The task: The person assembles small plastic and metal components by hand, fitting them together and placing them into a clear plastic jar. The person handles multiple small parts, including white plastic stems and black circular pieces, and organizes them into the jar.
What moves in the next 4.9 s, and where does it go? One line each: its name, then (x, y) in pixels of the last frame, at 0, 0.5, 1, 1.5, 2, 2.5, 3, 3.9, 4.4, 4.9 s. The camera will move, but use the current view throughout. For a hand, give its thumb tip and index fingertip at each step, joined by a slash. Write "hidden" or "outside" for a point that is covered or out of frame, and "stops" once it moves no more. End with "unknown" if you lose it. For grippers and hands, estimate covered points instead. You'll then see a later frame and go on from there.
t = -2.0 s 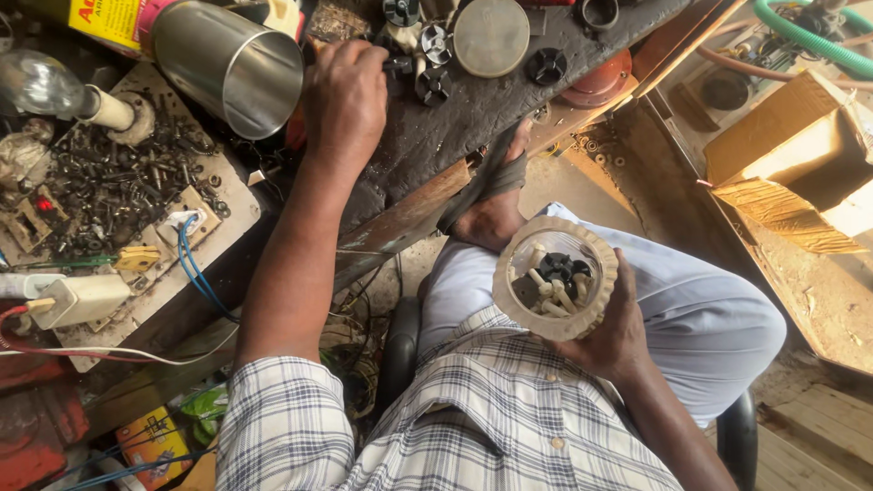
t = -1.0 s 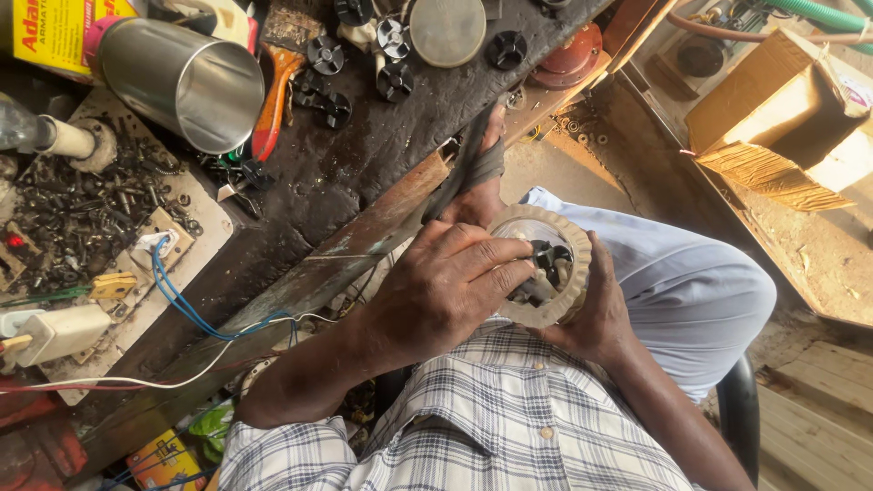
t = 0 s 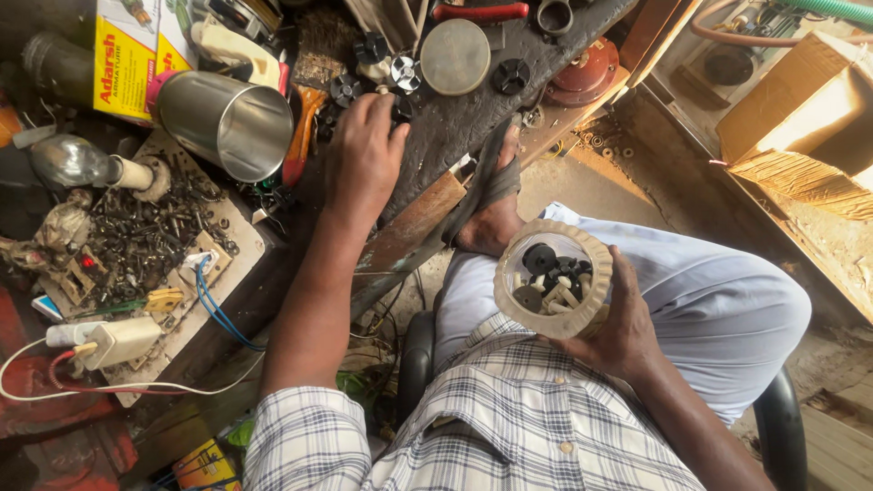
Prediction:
black finned plastic coupler: (401, 109) (404, 136) (465, 194) (554, 279) (564, 269) (564, 268) (564, 268) (572, 273) stops
shiny dark finned coupler: (405, 72) (405, 72) (405, 72) (405, 72) (409, 68) (399, 59) (484, 205) (540, 281) stops
left hand: (409, 124)/(389, 93) (402, 141)/(396, 117) (412, 173)/(412, 149) (529, 302)/(542, 290) (416, 75)/(407, 41) (384, 81)/(381, 60) (455, 202)/(484, 182) (399, 81)/(366, 35) (399, 99)/(374, 55) (393, 100)/(376, 63)

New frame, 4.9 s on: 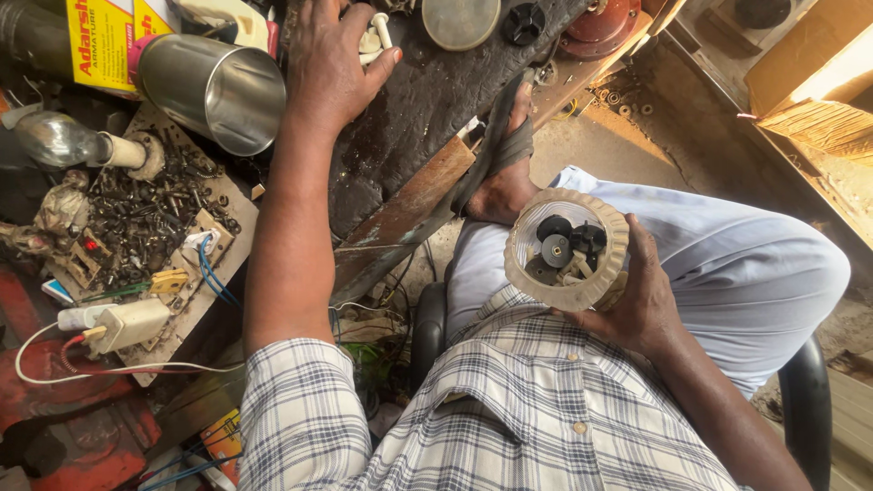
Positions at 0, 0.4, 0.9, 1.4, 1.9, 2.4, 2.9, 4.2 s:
white round plastic coupler: (368, 42) (368, 42) (368, 42) (368, 42) (368, 42) (368, 42) (368, 42) (407, 81)
white plastic stem: (383, 31) (383, 31) (372, 27) (487, 181) (552, 267) (564, 243) stops
left hand: (395, 57)/(373, 14) (396, 57)/(364, 25) (395, 42)/outside unknown

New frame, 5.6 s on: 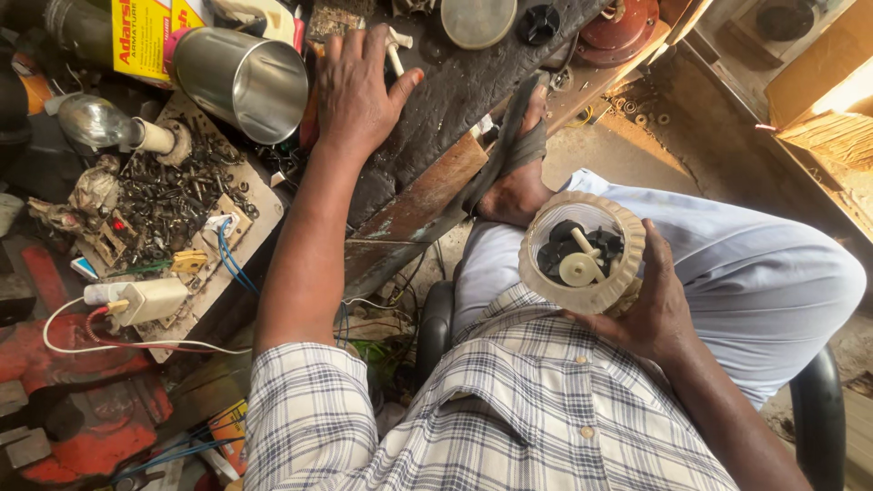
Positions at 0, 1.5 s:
white plastic stem: (396, 59) (408, 33)
left hand: (423, 74)/(384, 31) (402, 41)/(384, 31)

